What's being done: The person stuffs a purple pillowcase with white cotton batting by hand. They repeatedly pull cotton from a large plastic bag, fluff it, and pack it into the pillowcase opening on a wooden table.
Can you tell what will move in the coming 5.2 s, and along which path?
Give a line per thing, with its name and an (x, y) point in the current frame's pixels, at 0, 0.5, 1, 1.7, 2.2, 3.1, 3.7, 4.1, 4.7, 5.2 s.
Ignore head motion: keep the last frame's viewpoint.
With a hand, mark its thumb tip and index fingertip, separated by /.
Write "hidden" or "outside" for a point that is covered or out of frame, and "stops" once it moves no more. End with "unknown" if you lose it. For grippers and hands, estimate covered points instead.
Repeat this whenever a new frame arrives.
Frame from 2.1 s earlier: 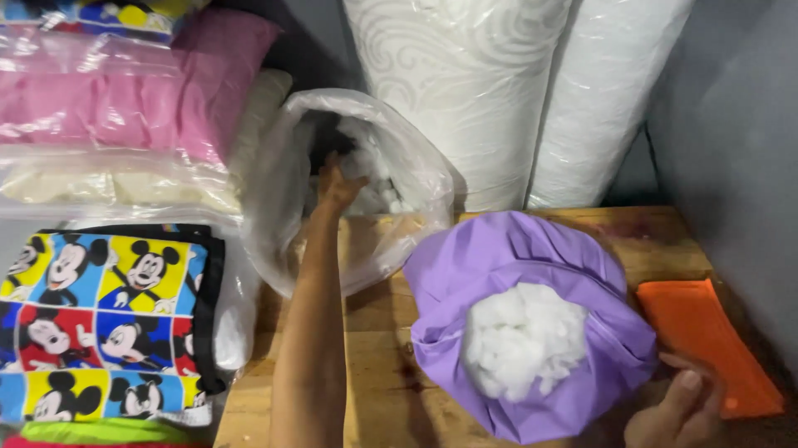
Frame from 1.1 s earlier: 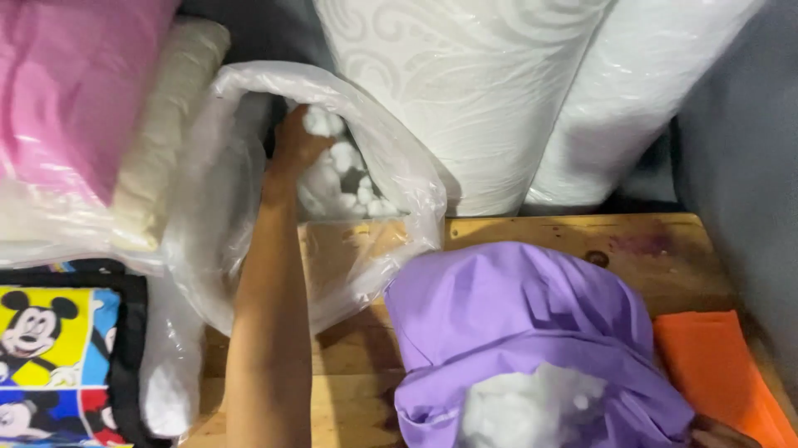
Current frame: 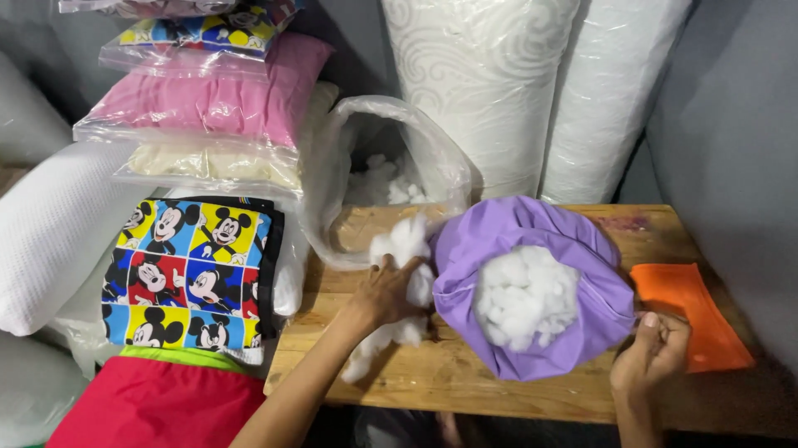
large clump of white cotton: (397, 289) (393, 295) (393, 284) (400, 309) (383, 303) (380, 294) (381, 306) stops
left hand: (428, 319)/(426, 263) (415, 219)/(394, 204) (404, 211)/(391, 212) (402, 260)/(392, 251) (386, 267)/(377, 250) (446, 307)/(433, 276) (471, 325)/(472, 304) (494, 317)/(489, 295) (502, 304)/(503, 285) (511, 270)/(509, 250)
right hand: (654, 318)/(650, 320) (669, 317)/(661, 321) (673, 318)/(669, 317) (426, 283)/(426, 243) (428, 313)/(431, 265) (518, 322)/(512, 309) (490, 313)/(495, 296) (539, 265)/(553, 267) (590, 283)/(614, 285) (538, 297)/(551, 265)

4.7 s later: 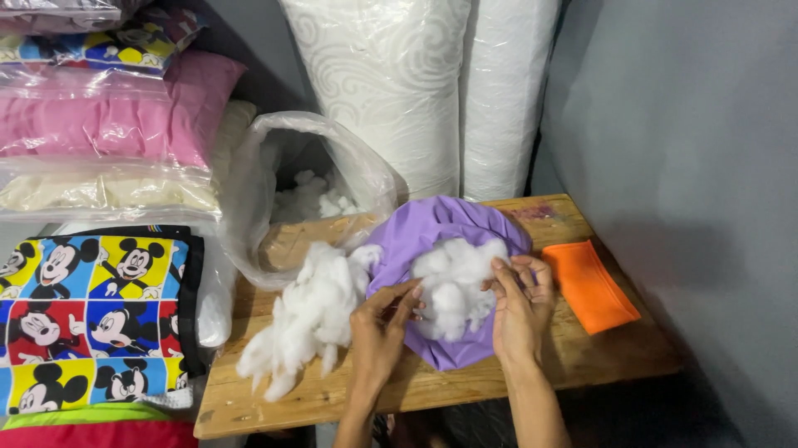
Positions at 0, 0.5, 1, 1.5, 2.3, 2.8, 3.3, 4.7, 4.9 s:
left hand: (421, 294)/(421, 277) (424, 262)/(422, 245) (384, 273)/(381, 252) (414, 286)/(408, 272) (408, 281)/(405, 271) (443, 275)/(443, 259) (438, 286)/(438, 276) (400, 264)/(394, 257) (404, 266)/(395, 256)
right hand: (495, 265)/(513, 264) (454, 284)/(461, 254) (469, 262)/(462, 245) (447, 266)/(438, 247) (503, 262)/(508, 253) (518, 266)/(527, 259) (465, 259)/(463, 249) (428, 286)/(420, 264) (422, 281)/(418, 261)

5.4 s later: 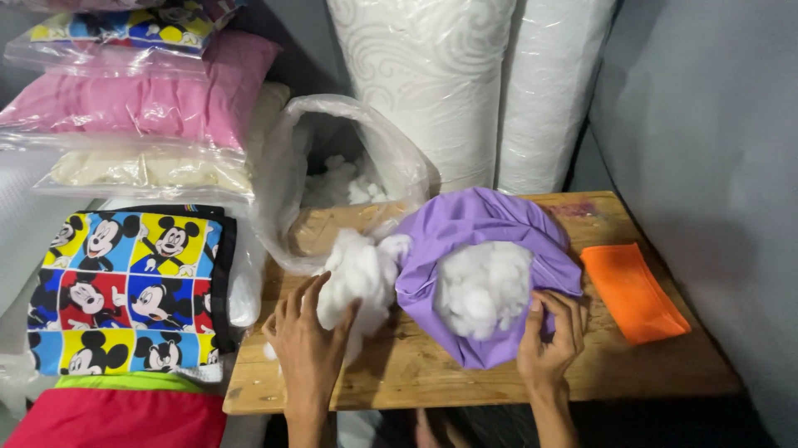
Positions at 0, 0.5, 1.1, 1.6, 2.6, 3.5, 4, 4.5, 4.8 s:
large clump of white cotton: (347, 289) (344, 305) (328, 321) (312, 320) (323, 331) stops
left hand: (360, 303)/(331, 274) (364, 308)/(359, 285) (365, 340)/(349, 310) (360, 312)/(360, 304) (406, 292)/(411, 286) (357, 315)/(331, 297) (338, 316)/(335, 306) (328, 317)/(330, 307) (350, 312)/(351, 292)
right hand: (543, 299)/(535, 293) (530, 322)/(530, 314) (378, 295)/(371, 279) (418, 282)/(415, 269) (490, 308)/(482, 293) (516, 285)/(502, 274) (383, 326)/(373, 304) (359, 348)/(369, 312) (426, 316)/(434, 309)

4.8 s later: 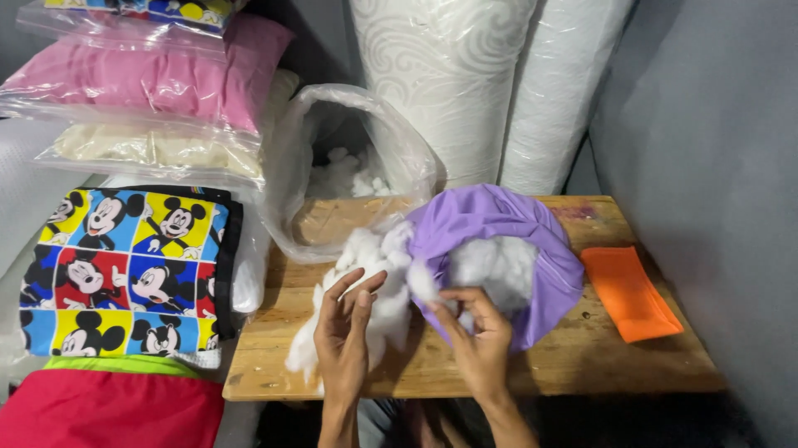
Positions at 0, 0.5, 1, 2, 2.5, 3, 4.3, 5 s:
large clump of white cotton: (357, 299) (357, 299) (357, 299) (357, 299) (357, 299) (357, 291) (342, 305) (342, 305)
handful of white cotton: hidden hidden hidden hidden hidden hidden (480, 307) (503, 277)
left hand: (364, 297)/(364, 277) (445, 258)/(431, 239) (458, 234)/(451, 231) (455, 235)/(448, 229) (420, 249)/(413, 236) (362, 306)/(368, 286) (454, 307)/(437, 272) (476, 280)/(469, 296)
right hand: (437, 305)/(445, 298) (503, 264)/(502, 257) (464, 248)/(464, 237) (453, 265)/(454, 252) (519, 281)/(514, 272) (386, 338)/(379, 297) (517, 303)/(493, 286) (539, 295)/(544, 260)

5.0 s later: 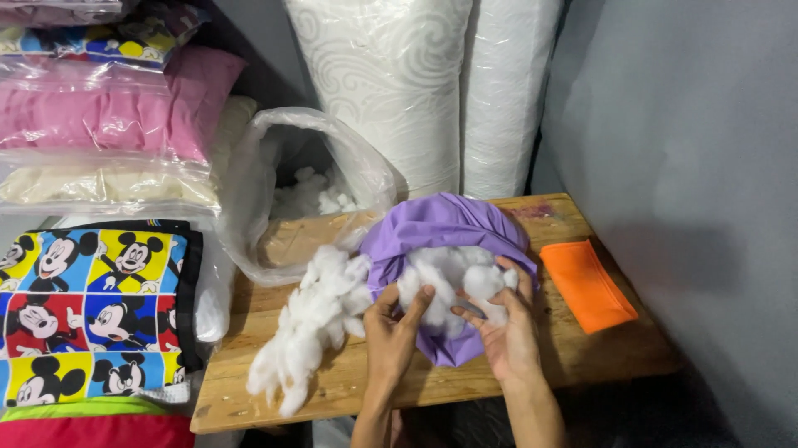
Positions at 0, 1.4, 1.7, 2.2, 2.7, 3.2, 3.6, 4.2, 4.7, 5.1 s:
handful of white cotton: (456, 281) (485, 245) (503, 247) (516, 250) (519, 253) (514, 250) (495, 258) (496, 255) (521, 259) (523, 261)
left hand: (427, 287)/(423, 303) (435, 278)/(436, 247) (455, 254)/(468, 241) (429, 235)/(437, 236) (432, 235)/(436, 235) (450, 239)/(445, 238) (464, 230)/(472, 242) (459, 230)/(469, 212) (466, 223)/(471, 212) (457, 229)/(462, 223)
right hand: (492, 296)/(497, 261) (476, 250)/(475, 215) (486, 241)/(480, 215) (501, 245)/(493, 219) (503, 250)/(495, 225) (500, 249)/(485, 221) (467, 252)/(471, 244) (483, 258)/(486, 221) (491, 253)/(492, 230) (499, 260)/(497, 232)

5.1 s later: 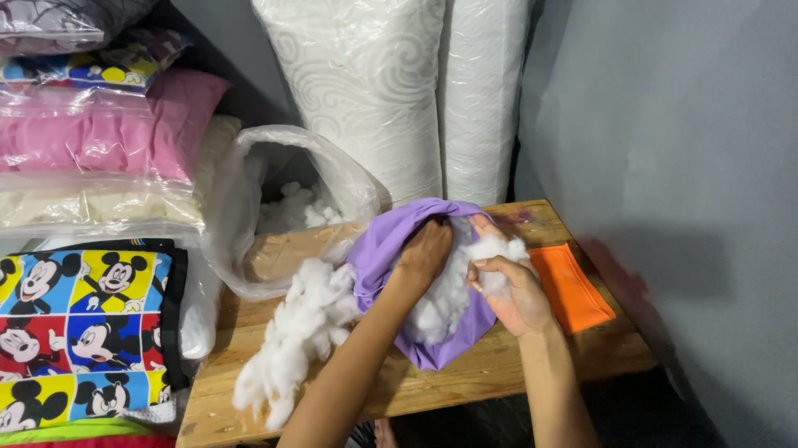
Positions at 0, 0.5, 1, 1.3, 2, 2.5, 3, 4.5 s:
handful of white cotton: (495, 261) (486, 263) (474, 264) (475, 266) (474, 255) (474, 266) (493, 267) (496, 263)
left hand: (440, 235)/(445, 229) (462, 242)/(468, 232) (465, 259)/(460, 243) (465, 260)/(465, 232) (451, 239)/(451, 243) (454, 241)/(453, 240) (438, 230)/(442, 218) (448, 237)/(445, 235)
right hand: (472, 261)/(471, 235) (470, 266)/(465, 239) (478, 238)/(459, 239) (468, 249)/(471, 245) (470, 239)/(465, 238) (455, 262)/(461, 243) (483, 261)/(482, 256) (477, 259)/(482, 255)

